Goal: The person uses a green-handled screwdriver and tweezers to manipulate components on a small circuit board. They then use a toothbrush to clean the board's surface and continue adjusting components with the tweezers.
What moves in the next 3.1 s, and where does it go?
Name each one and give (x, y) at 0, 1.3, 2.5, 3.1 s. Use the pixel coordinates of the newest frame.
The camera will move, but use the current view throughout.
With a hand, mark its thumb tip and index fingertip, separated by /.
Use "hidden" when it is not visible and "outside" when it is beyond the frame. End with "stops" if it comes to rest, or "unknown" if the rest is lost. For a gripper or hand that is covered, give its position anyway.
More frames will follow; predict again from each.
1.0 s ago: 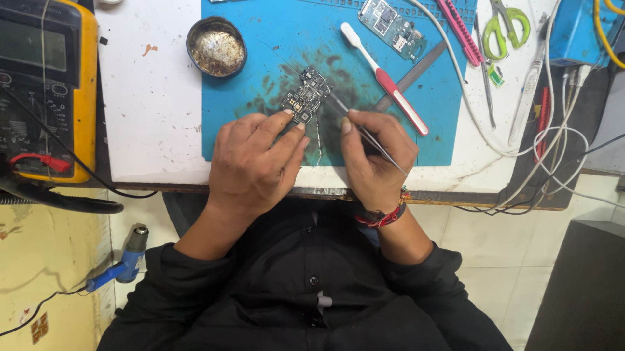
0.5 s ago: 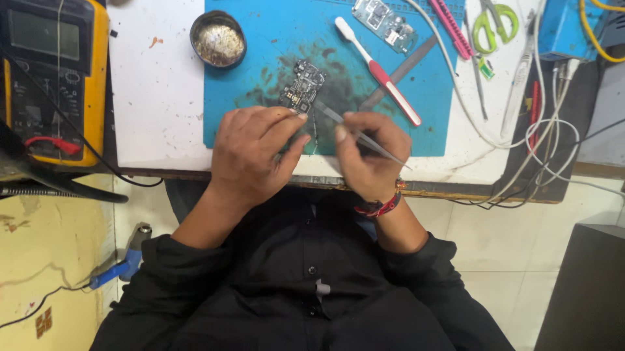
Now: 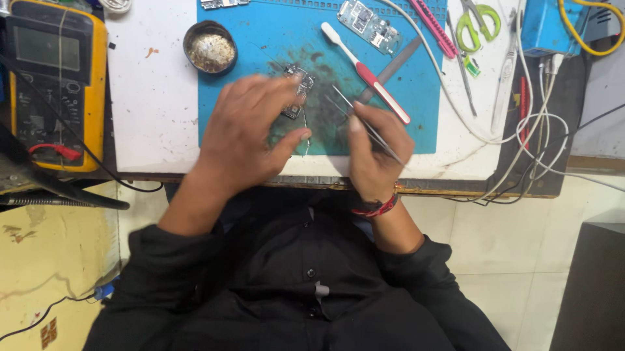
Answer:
small black circuit board: (297, 90) (297, 102) stops
metal tweezers: (369, 127) (339, 131) stops
left hand: (306, 134)/(294, 104) (308, 129)/(284, 69) stops
right hand: (355, 123)/(357, 112) (323, 119)/(327, 108) stops

